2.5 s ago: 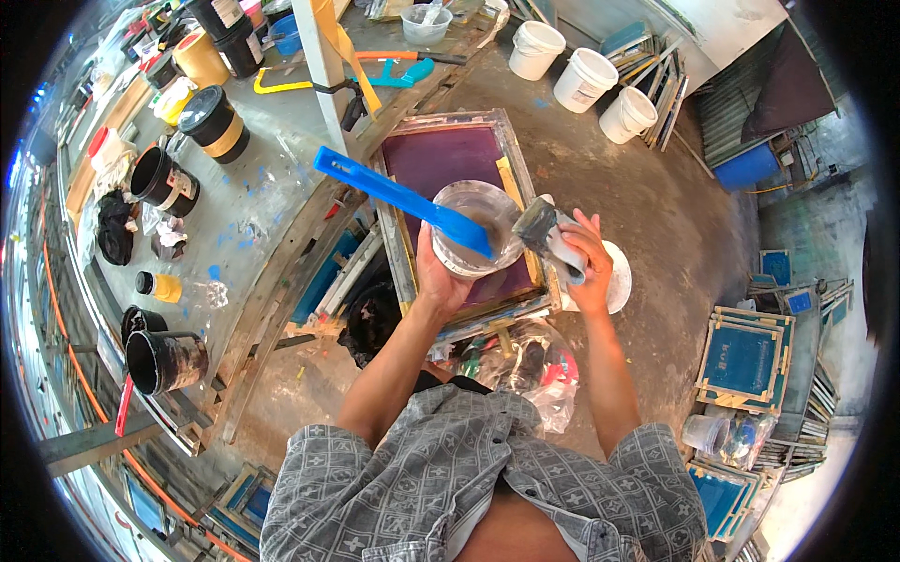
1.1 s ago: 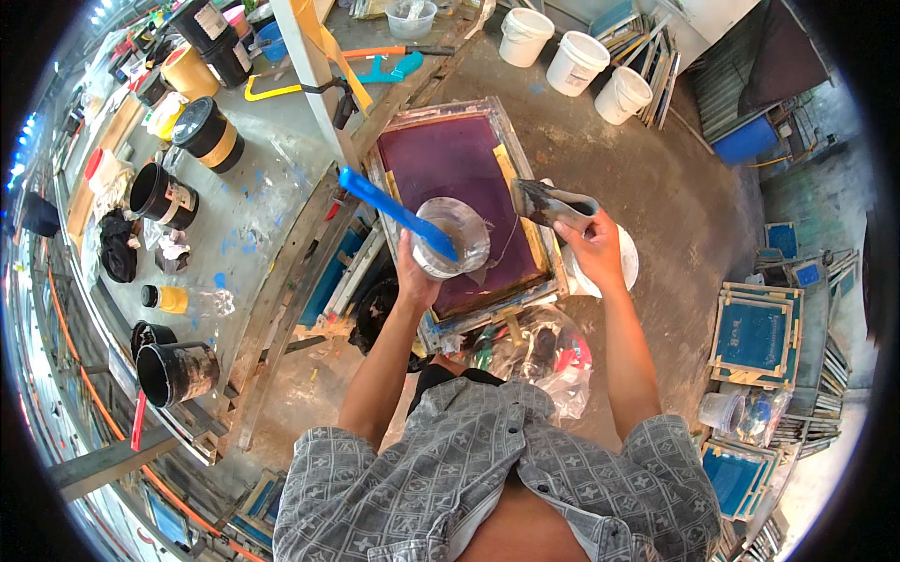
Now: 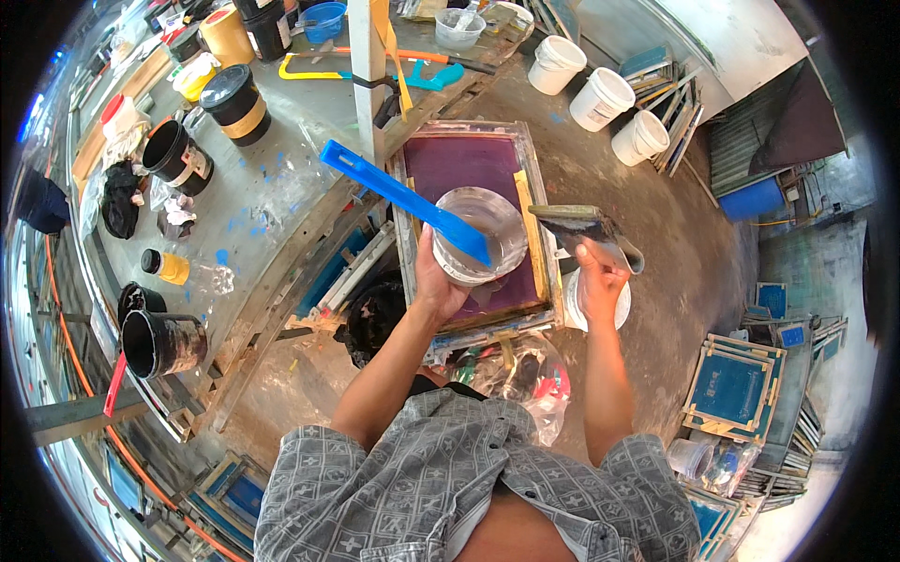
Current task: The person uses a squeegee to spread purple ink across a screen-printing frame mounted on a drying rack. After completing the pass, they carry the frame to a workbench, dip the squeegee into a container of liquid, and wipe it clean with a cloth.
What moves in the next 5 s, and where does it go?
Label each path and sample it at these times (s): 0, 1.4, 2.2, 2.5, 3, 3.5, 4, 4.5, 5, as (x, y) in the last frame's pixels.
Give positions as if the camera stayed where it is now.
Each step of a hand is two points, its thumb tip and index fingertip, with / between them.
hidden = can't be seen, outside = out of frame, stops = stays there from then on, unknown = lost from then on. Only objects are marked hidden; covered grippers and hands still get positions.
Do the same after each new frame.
clear plastic ink tub: (478, 235) (360, 320) (359, 314) (381, 300) (434, 259) (499, 229) (481, 237) (484, 237) (408, 281)
blue plastic spatula: (406, 200) (286, 316) (288, 303) (311, 286) (382, 236) (441, 195) (399, 210) (413, 197) (311, 261)
metal-handled squeegee: (586, 233) (492, 219) (517, 278) (474, 272) (532, 245) (586, 249) (574, 242) (568, 258) (511, 227)
left hand: (421, 221)/(465, 212) (311, 324)/(348, 304) (312, 310)/(347, 290) (335, 298)/(372, 282) (388, 247)/(417, 238) (452, 216)/(490, 208) (423, 224)/(469, 212) (429, 224)/(479, 216) (347, 280)/(392, 262)
right hand: (574, 252)/(583, 240) (501, 238)/(502, 220) (526, 291)/(522, 279) (476, 292)/(482, 279) (538, 261)/(543, 247) (578, 262)/(585, 242) (579, 254)/(583, 237) (560, 268)/(573, 250) (522, 241)/(523, 223)

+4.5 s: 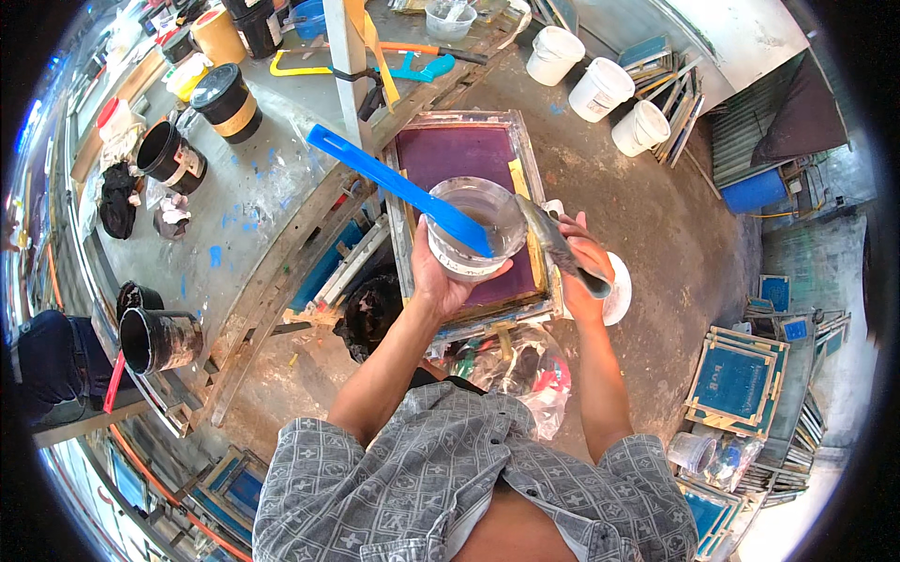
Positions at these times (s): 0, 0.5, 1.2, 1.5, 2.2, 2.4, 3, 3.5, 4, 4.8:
clear plastic ink tub: (475, 228) (397, 273) (339, 308) (339, 311) (370, 286) (412, 262) (496, 229) (474, 238) (474, 231) (309, 320)
blue plastic spatula: (402, 188) (300, 255) (267, 308) (269, 307) (300, 268) (352, 238) (426, 192) (382, 208) (400, 188) (238, 326)
metal-handled squeegee: (561, 247) (506, 218) (458, 302) (506, 263) (480, 257) (525, 232) (596, 256) (581, 233) (556, 248) (498, 196)
left hand: (419, 215)/(470, 206) (336, 273)/(381, 254) (296, 315)/(341, 279) (304, 305)/(356, 276) (322, 280)/(360, 265) (364, 250)/(398, 241) (444, 213)/(487, 204) (410, 223)/(457, 211) (417, 216)/(474, 207) (254, 326)/(318, 285)
right hand: (553, 258)/(566, 239) (517, 231)/(518, 213) (480, 310)/(464, 300) (519, 280)/(505, 266) (485, 270)/(497, 270) (530, 251)/(537, 240) (585, 270)/(599, 245) (579, 247)/(590, 229) (554, 259)/(570, 245) (501, 211)/(506, 195)

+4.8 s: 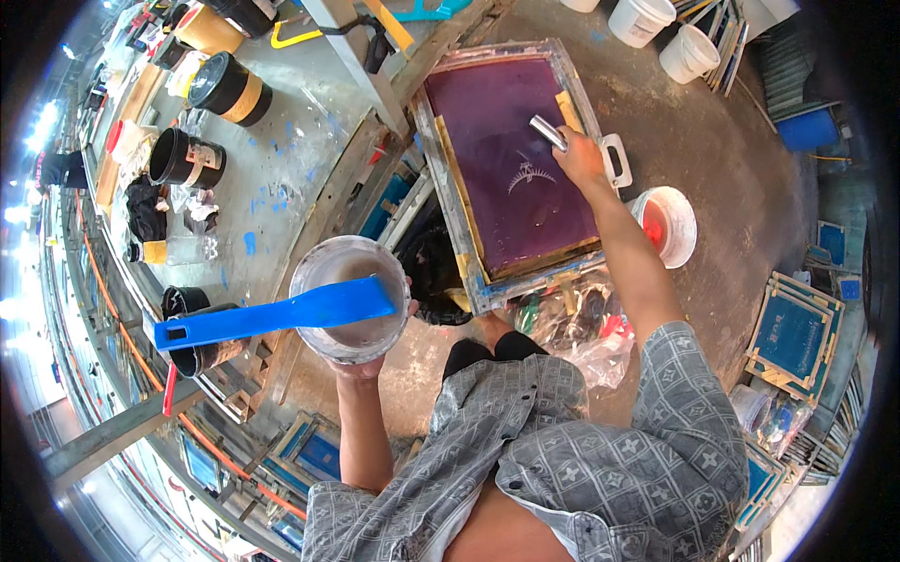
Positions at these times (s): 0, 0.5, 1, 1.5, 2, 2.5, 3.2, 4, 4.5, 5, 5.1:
clear plastic ink tub: (350, 298) (397, 261) (493, 201) (548, 162) (514, 171) (513, 170) (359, 270) (496, 193) (529, 177) (408, 229) (383, 252)
blue plastic spatula: (276, 316) (316, 270) (431, 174) (459, 124) (417, 142) (418, 131) (282, 284) (416, 163) (442, 132) (319, 226) (301, 259)
metal-handled squeegee: (548, 133) (497, 227) (611, 165) (660, 186) (638, 149) (618, 182) (564, 168) (626, 173) (617, 196) (594, 172) (587, 187)
left hand: (291, 315)/(357, 258) (343, 276)/(387, 242) (439, 192)/(478, 180) (487, 148)/(536, 134) (440, 162)/(496, 143) (444, 160)/(511, 142) (305, 287)/(359, 238) (433, 185)/(487, 166) (463, 160)/(517, 150) (348, 237)/(390, 211) (329, 264)/(371, 232)
right hand: (554, 150)/(557, 132) (500, 248)/(510, 229) (621, 189)/(627, 172) (649, 201)/(664, 176) (630, 174)/(643, 153) (617, 191)/(632, 177) (562, 187)/(573, 171) (619, 195)/(631, 174) (631, 211)/(640, 191) (591, 191)/(603, 180) (580, 204)/(592, 193)

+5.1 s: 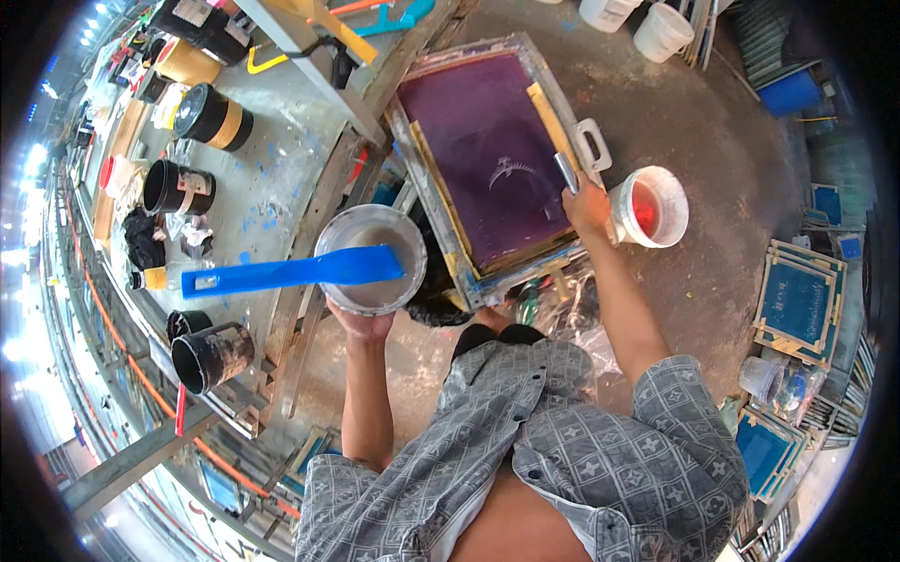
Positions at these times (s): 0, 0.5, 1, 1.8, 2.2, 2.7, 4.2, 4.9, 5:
clear plastic ink tub: (370, 259) (355, 276) (349, 277) (498, 170) (499, 157) (487, 163) (349, 272) (370, 282) (378, 277)
blue plastic spatula: (292, 273) (284, 296) (286, 298) (426, 143) (401, 135) (393, 143) (278, 294) (299, 299) (305, 292)
metal-handled squeegee: (567, 173) (518, 270) (511, 242) (617, 147) (597, 163) (620, 147) (547, 258) (537, 240) (536, 223)
left hand: (319, 275)/(356, 240) (306, 297)/(352, 246) (304, 296)/(353, 246) (439, 165)/(481, 149) (429, 157)/(483, 135) (417, 164)/(476, 139) (313, 277)/(352, 237) (326, 297)/(367, 260) (333, 290)/(370, 256)
right hand: (562, 191)/(573, 179) (539, 263)/(525, 252) (520, 240)/(507, 226) (613, 161)/(621, 135) (613, 174)/(619, 154) (608, 167)/(626, 147) (563, 255)/(552, 238) (542, 238)/(523, 224) (543, 225)/(527, 211)

